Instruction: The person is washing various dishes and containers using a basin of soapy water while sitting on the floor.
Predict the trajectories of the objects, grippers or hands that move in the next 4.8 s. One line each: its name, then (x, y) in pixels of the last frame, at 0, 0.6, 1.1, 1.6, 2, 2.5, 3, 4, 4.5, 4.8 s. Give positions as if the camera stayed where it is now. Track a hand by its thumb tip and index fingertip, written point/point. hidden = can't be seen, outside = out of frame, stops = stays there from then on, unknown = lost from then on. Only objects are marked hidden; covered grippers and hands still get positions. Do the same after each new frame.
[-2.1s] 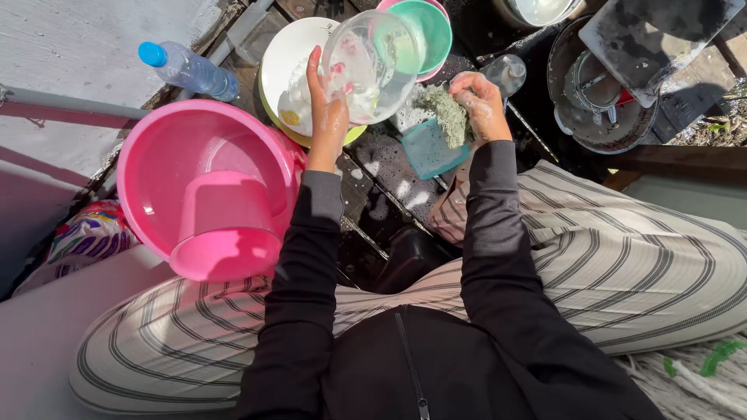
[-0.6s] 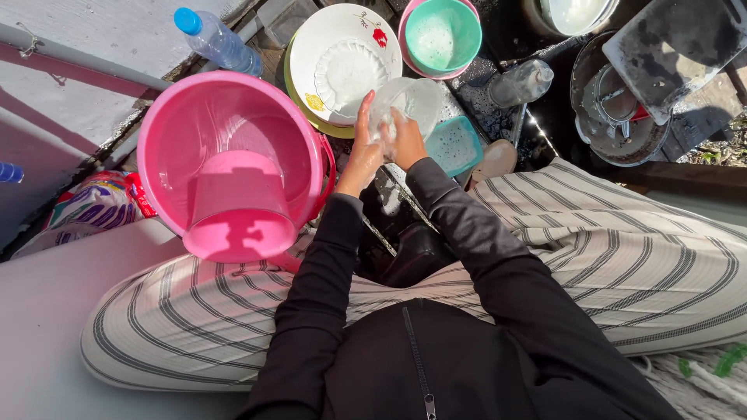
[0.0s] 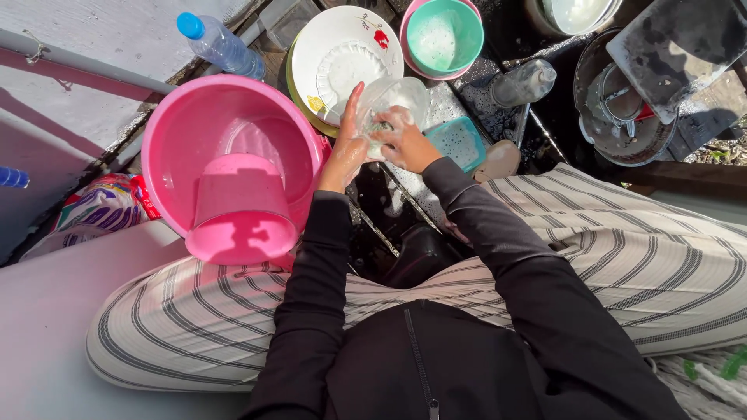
clear plastic bowl: (393, 112) (409, 104) (385, 121) (418, 125) (406, 109) (399, 105) (416, 112) (462, 19) (449, 28) (447, 30)
green mesh scrubber: (376, 138) (390, 120) (371, 149) (462, 141) (399, 130) (424, 137) hidden (608, 84) (653, 116) (614, 103)
left hand: (367, 142)/(362, 82) (381, 151)/(375, 89) (357, 140)/(368, 85) (356, 99)/(389, 98) (372, 111)/(388, 111) (363, 111)/(376, 111) (380, 122)/(396, 109) (482, 19)/(477, 15) (463, 74)/(474, 54) (485, 61)/(493, 34)
right hand: (380, 143)/(371, 127) (382, 112)/(374, 106) (375, 173)/(369, 150) (457, 110)/(437, 86) (394, 126)/(404, 112) (403, 143)/(413, 135) (456, 113)/(439, 95) (633, 64)/(627, 73) (621, 100)/(633, 92) (633, 92)/(644, 89)

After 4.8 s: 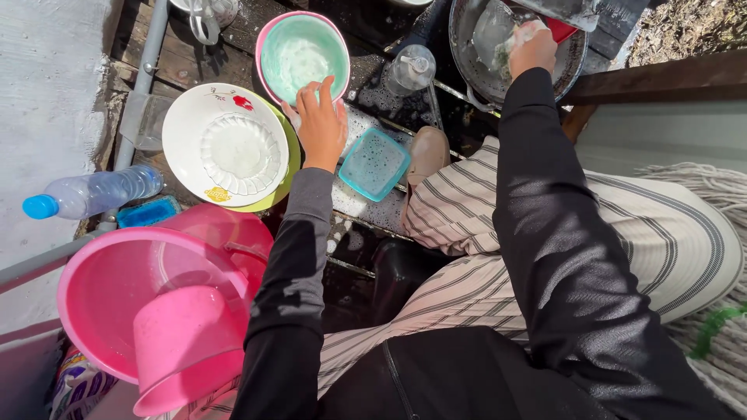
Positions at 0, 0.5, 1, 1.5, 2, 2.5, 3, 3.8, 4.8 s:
green mesh scrubber: (504, 56) (484, 43) (345, 166) (361, 167) (364, 161) (283, 204) (298, 206) (294, 229) (277, 193)
small patterned glass bowl: (500, 35) (509, 2) (283, 163) (294, 195) (293, 194) (300, 189) (308, 197) (289, 195) (288, 192)
left hand: (339, 105)/(331, 79) (344, 109)/(341, 89) (273, 199)/(234, 177) (278, 231)/(244, 199) (278, 230)/(242, 197) (287, 230)/(255, 191) (286, 237)/(263, 195) (265, 230)/(251, 193) (275, 207)/(274, 204)
right hand: (517, 38)/(527, 29) (520, 16)/outside (341, 147)/(342, 149) (348, 179)/(362, 161) (359, 181)/(353, 149) (283, 208)/(275, 189) (299, 223)/(293, 200) (284, 233)/(279, 210) (268, 192)/(278, 179)

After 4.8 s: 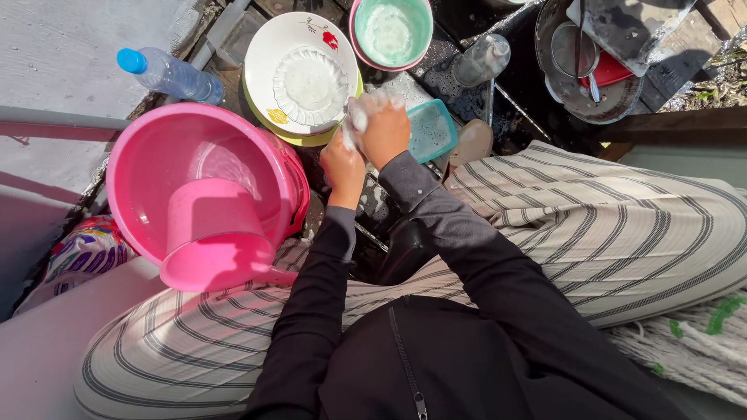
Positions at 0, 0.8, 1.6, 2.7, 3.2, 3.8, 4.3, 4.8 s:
green mesh scrubber: (360, 114) (362, 116) (591, 95) (425, 118) (422, 123) (375, 117) (407, 95) (414, 113)
small patterned glass bowl: (360, 126) (349, 104) (389, 31) (397, 43) stops
round metal mesh strainer: (574, 50) (574, 50) (572, 46) (361, 113) (360, 120) (365, 120) (371, 115) (374, 120)
left hand: (354, 126)/(350, 127) (330, 97)/(332, 97) (406, 58)/(407, 55) (330, 103)/(347, 108) (328, 118)/(344, 120) (361, 115)/(363, 111) (359, 110)/(358, 108) (334, 116)/(340, 110)
right hand: (353, 110)/(364, 102) (353, 111)/(362, 101) (557, 67)/(570, 66) (425, 104)/(438, 107) (412, 131)/(420, 114) (371, 106)/(380, 97) (393, 94)/(390, 89) (415, 75)/(399, 80)

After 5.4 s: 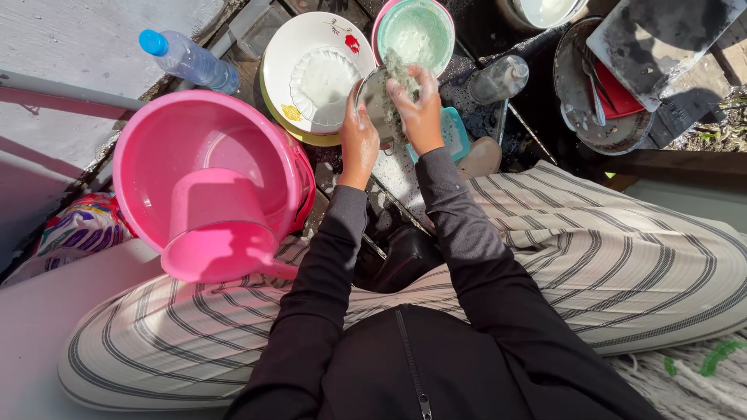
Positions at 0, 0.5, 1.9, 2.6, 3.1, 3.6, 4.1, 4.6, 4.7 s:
green mesh scrubber: (398, 84) (384, 117) (507, 121) (535, 108) (400, 140) (436, 129) (425, 132) (389, 111) (390, 110)
round metal mesh strainer: (381, 107) (388, 100) (431, 31) (415, 35) stops
slotted metal spatula: hidden hidden hidden (571, 37) (434, 77) (393, 46) (378, 91) (392, 104) (394, 103)
left hand: (370, 111)/(364, 79) (368, 93)/(371, 71) (419, 47)/(407, 12) (470, 111)/(486, 119) (440, 49)/(460, 59) (376, 91)/(384, 81) (376, 126)/(376, 114) (383, 140)/(384, 129) (387, 140)/(386, 133)
right hand: (405, 80)/(412, 71) (378, 122)/(378, 98) (502, 120)/(521, 123) (549, 63)/(565, 56) (418, 151)/(410, 107) (431, 120)/(446, 116) (419, 138)/(428, 118) (385, 107)/(394, 101) (389, 105)/(398, 97)

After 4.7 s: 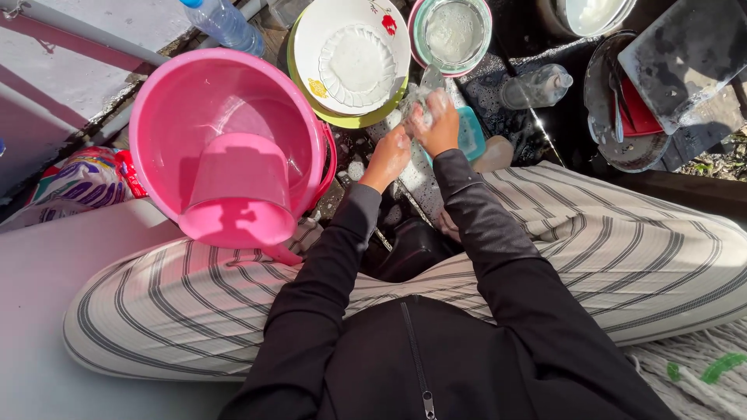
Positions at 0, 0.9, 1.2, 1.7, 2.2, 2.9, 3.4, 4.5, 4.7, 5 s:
green mesh scrubber: (418, 108) (425, 94) (421, 91) (455, 121) (473, 101) (421, 110) (419, 112) (423, 93) (469, 87) (445, 135)
slotted metal spatula: (420, 103) (414, 122) (411, 121) (419, 110) (424, 104) (412, 115) (412, 117) (409, 111) (421, 102) (416, 101)
left hand: (408, 139)/(407, 132) (407, 148)/(409, 139) (406, 148)/(409, 140) (404, 137)/(412, 134) (412, 122)/(410, 117) (404, 131)/(397, 120) (402, 139)/(400, 124) (404, 124)/(406, 132) (400, 120)/(410, 121) (407, 131)/(408, 120)
right hand: (418, 103)/(428, 97) (421, 88)/(433, 81) (417, 83)/(429, 76) (455, 114)/(465, 117) (479, 105)/(478, 104) (414, 102)/(431, 95) (414, 106)/(428, 101) (424, 108)/(436, 83) (451, 108)/(464, 81) (434, 146)/(456, 125)

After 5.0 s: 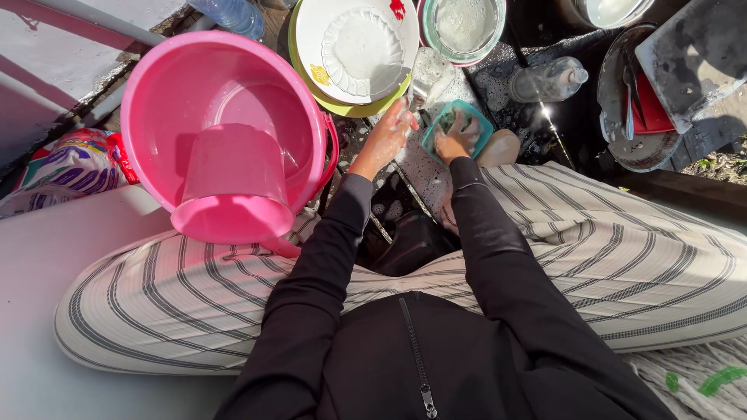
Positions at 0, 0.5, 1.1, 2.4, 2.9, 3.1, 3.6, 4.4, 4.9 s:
green mesh scrubber: (449, 123) (431, 91) (432, 77) (428, 84) (411, 92) (457, 93) (456, 136) (440, 113) (452, 86)
slotted metal spatula: (423, 86) (424, 99) (417, 101) (413, 103) (404, 111) (418, 113) (423, 97) (419, 100) (415, 95)
left hand: (412, 118)/(413, 105) (406, 124)/(410, 104) (409, 132)/(407, 107) (408, 136)/(407, 119) (405, 136)/(403, 120) (404, 131)/(406, 113) (419, 110)/(406, 91) (417, 117)/(417, 102) (405, 111)/(400, 103)
right hand: (437, 133)/(462, 112) (438, 92)/(442, 85) (429, 87)/(442, 70) (417, 84)/(429, 65) (414, 94)/(416, 78) (450, 93)/(460, 86) (441, 159)/(446, 127) (436, 98)/(442, 78) (455, 75)/(462, 64)

